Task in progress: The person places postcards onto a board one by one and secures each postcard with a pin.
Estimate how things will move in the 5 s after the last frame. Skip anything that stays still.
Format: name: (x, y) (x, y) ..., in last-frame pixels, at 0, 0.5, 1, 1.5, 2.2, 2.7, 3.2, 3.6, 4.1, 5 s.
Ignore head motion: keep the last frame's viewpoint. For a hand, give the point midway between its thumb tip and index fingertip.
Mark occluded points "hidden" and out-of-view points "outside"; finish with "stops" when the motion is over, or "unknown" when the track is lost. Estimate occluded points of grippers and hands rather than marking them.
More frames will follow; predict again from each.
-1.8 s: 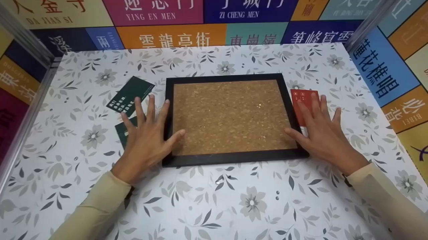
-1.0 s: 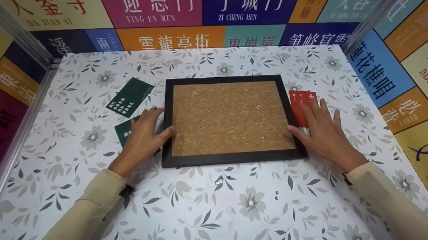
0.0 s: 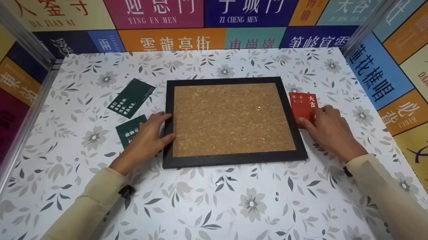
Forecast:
red postcard with white Chinese characters: (305, 110) (305, 110) (306, 110) (308, 110) (308, 110) (308, 109) (310, 109) (311, 109) (312, 105) (296, 101)
right hand: (308, 114) (312, 123) (314, 124) (314, 123) (314, 120) (314, 121) (320, 115) (330, 109) (329, 108) (311, 107)

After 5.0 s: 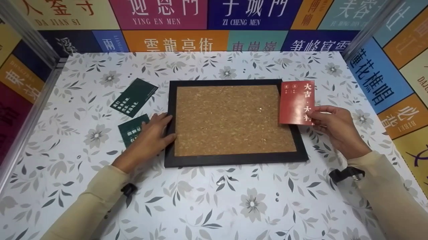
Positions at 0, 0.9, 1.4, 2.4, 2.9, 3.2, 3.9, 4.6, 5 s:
red postcard with white Chinese characters: (298, 103) (273, 103) (258, 102) (242, 103) (234, 103) (228, 104) (217, 103) (206, 102) (202, 102)
right hand: (312, 109) (289, 109) (274, 108) (258, 109) (250, 109) (245, 109) (233, 108) (221, 107) (218, 107)

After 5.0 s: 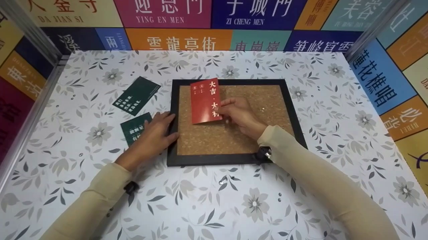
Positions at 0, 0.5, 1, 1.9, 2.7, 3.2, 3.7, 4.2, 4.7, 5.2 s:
right hand: (221, 106) (218, 107) (216, 112) (218, 114) (216, 112) (223, 110) (230, 113) (238, 118) (249, 132) (248, 152)

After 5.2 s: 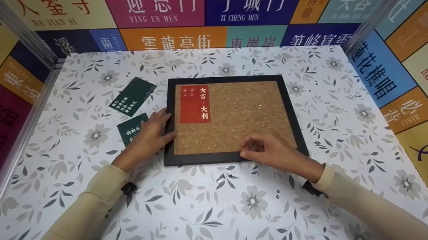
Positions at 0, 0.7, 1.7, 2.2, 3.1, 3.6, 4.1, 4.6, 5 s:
left hand: (177, 120) (177, 120) (177, 120) (177, 120) (177, 120) (181, 118) (187, 114) (191, 113) (192, 112)
right hand: (245, 149) (239, 161) (233, 171) stops

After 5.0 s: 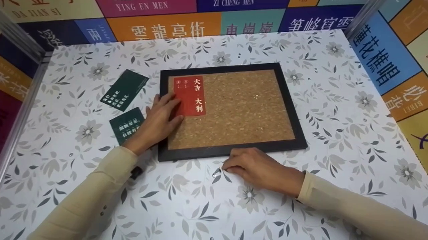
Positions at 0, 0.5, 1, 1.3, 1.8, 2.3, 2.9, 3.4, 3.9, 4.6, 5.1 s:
small metal pin: (222, 169) (224, 169) (227, 172) (226, 170) (226, 159) (226, 141) (226, 120) (226, 115) (226, 109) (220, 100) (217, 94)
right hand: (228, 167) (229, 168) (232, 171) (231, 168) (231, 158) (229, 140) (229, 120) (230, 115) (230, 108) (224, 100) (222, 93)

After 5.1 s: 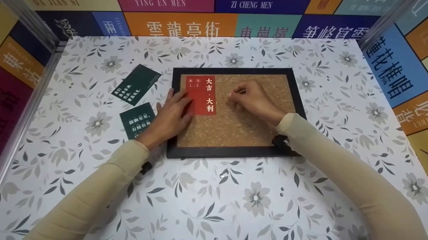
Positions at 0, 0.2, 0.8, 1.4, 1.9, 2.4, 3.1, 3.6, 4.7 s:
small metal pin: (229, 95) (229, 91) (228, 90) (227, 87) (222, 81) (217, 79) (213, 77) stops
right hand: (234, 94) (234, 90) (233, 89) (233, 85) (228, 82) (221, 78) stops

